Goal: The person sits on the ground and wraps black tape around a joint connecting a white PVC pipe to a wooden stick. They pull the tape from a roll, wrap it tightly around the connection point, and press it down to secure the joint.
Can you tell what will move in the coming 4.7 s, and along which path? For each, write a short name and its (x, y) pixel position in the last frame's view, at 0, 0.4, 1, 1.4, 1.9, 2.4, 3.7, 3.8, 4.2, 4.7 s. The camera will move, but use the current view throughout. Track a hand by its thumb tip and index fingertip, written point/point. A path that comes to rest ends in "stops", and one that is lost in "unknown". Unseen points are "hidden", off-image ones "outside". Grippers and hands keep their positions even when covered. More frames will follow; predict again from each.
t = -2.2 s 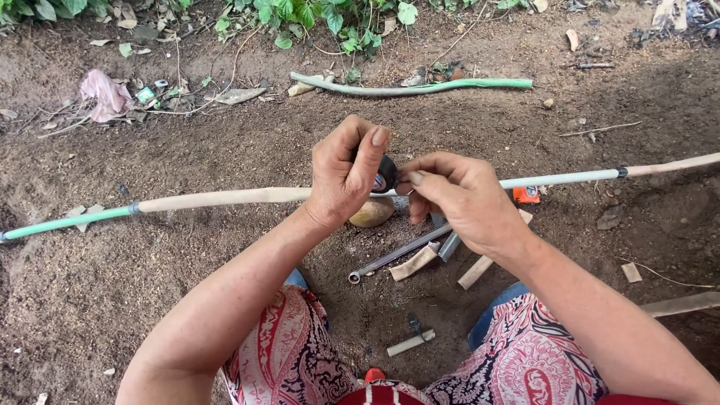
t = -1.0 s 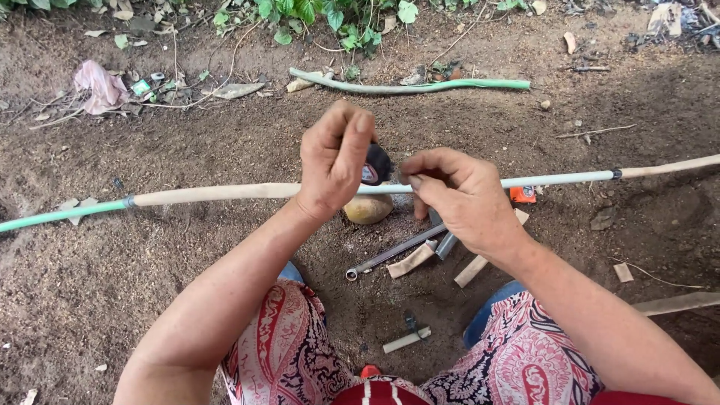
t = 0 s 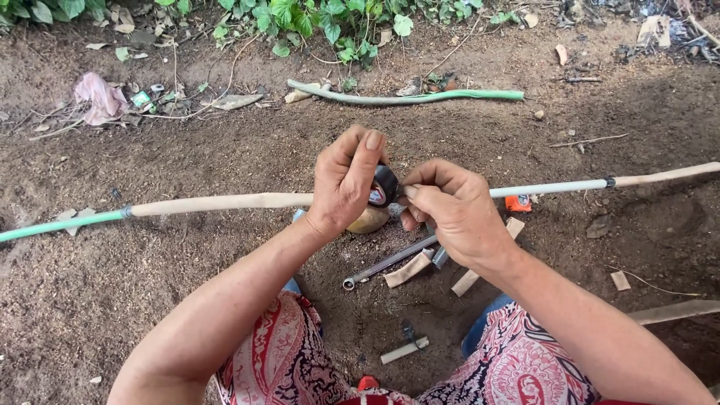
black tape roll: (382, 186) (384, 181) (393, 187) (390, 185) (389, 177) (386, 167) (413, 179) (416, 181) (419, 185) (413, 174)
left hand: (373, 138)/(385, 161) (384, 139)/(385, 160) (393, 146)/(394, 162) (373, 143)/(389, 161) (383, 139)/(389, 156) (361, 113)/(385, 140) (418, 168)/(430, 141) (418, 183)/(428, 148) (422, 174)/(430, 156) (411, 167)/(415, 156)
right hand: (408, 190)/(403, 186) (410, 186)/(405, 179) (413, 188)/(402, 178) (412, 183)/(404, 178) (408, 172)/(401, 198) (411, 174)/(403, 193) (437, 165)/(434, 161) (439, 163)/(437, 163) (437, 166)/(434, 168) (441, 180)/(435, 182)

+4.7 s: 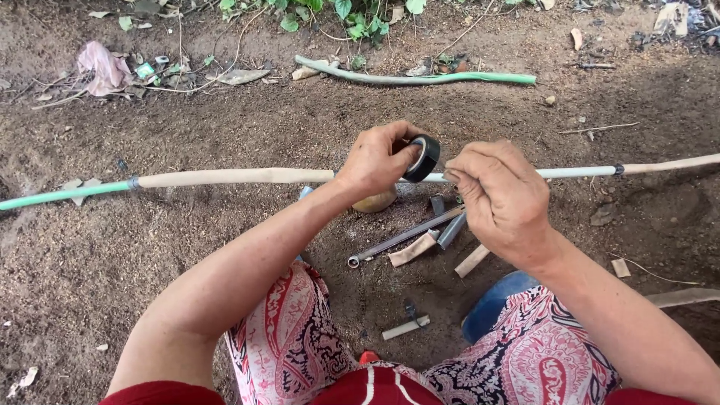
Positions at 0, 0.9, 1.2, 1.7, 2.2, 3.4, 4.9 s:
black tape roll: (420, 159) (428, 215) (416, 201) (400, 201) hidden (334, 208) (337, 209)
white PVC pipe joined to beige stick-like hose: (380, 177) (380, 177) (380, 177) (380, 177) (380, 177) (319, 163) (335, 175)
left hand: (419, 152)/(424, 140) (412, 157)/(426, 146) (431, 181)/(446, 157) (413, 182)/(417, 172) (351, 192)/(348, 191) (340, 190)/(341, 196) (340, 208)/(337, 199)
right hand: (455, 162)/(448, 165) (448, 178)/(440, 177) (447, 163)/(442, 168) (424, 166)/(417, 170) (349, 174)/(342, 174) (330, 162)/(327, 162) (344, 187)/(332, 171)

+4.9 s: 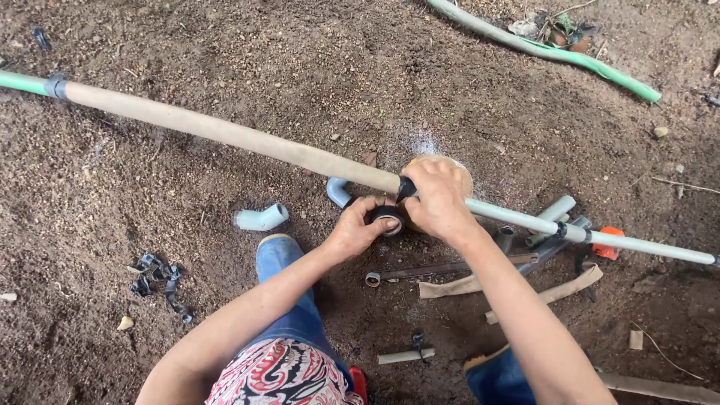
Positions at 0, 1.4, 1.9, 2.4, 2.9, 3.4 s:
black tape roll: (387, 220) (394, 171) (386, 168) (400, 179) (412, 155) (397, 192)
white PVC pipe joined to beige stick-like hose: (407, 188) (403, 219) (395, 215) (393, 219) (398, 183) (392, 178)
left hand: (393, 223)/(389, 206) (401, 159)/(401, 143) (410, 169)/(400, 140) (405, 170)/(407, 154) (395, 208)/(393, 178) (388, 184)/(385, 163)
right hand: (409, 201)/(400, 173) (397, 231)/(412, 207) (377, 189)/(390, 178) (379, 190)/(390, 189) (402, 158)/(413, 163) (391, 204)/(394, 216)

